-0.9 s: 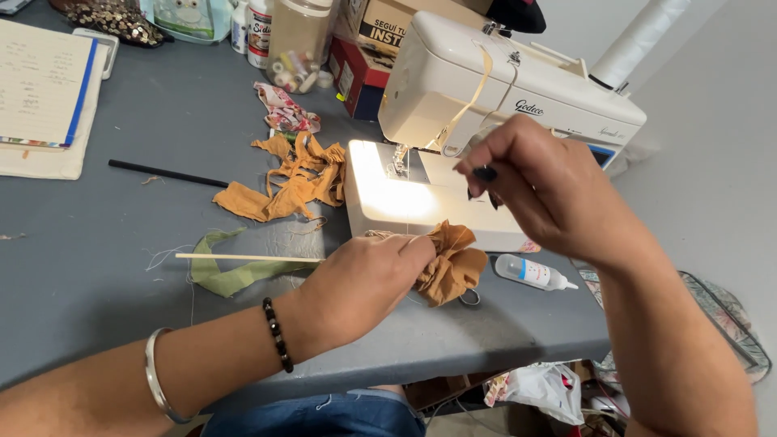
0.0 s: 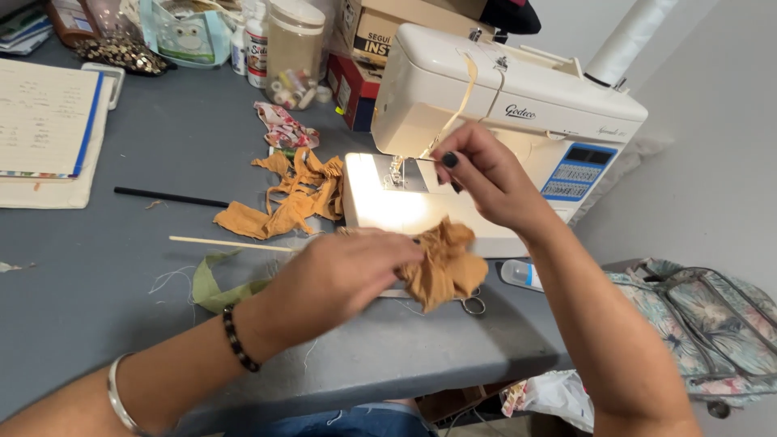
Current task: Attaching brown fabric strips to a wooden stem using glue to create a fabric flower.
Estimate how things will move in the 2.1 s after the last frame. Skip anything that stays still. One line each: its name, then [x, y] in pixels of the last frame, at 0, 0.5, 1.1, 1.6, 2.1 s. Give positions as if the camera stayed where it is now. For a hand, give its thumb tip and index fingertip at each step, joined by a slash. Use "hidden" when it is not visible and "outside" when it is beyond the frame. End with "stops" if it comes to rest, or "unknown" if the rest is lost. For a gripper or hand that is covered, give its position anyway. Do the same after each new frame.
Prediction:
brown fabric flower on wooden stem: [444, 263] [415, 172] [432, 173] [442, 182] [433, 199]
sewing needle with white thread: [427, 159] [446, 226] [405, 312] [467, 225] hidden
left hand: [402, 275]/[421, 256] [391, 201]/[386, 169] [408, 202]/[398, 175] [423, 212]/[409, 187] [436, 218]/[425, 210]
right hand: [450, 155]/[438, 159] [463, 231]/[454, 229] [434, 324]/[417, 315] [496, 241]/[482, 232] [452, 202]/[433, 203]

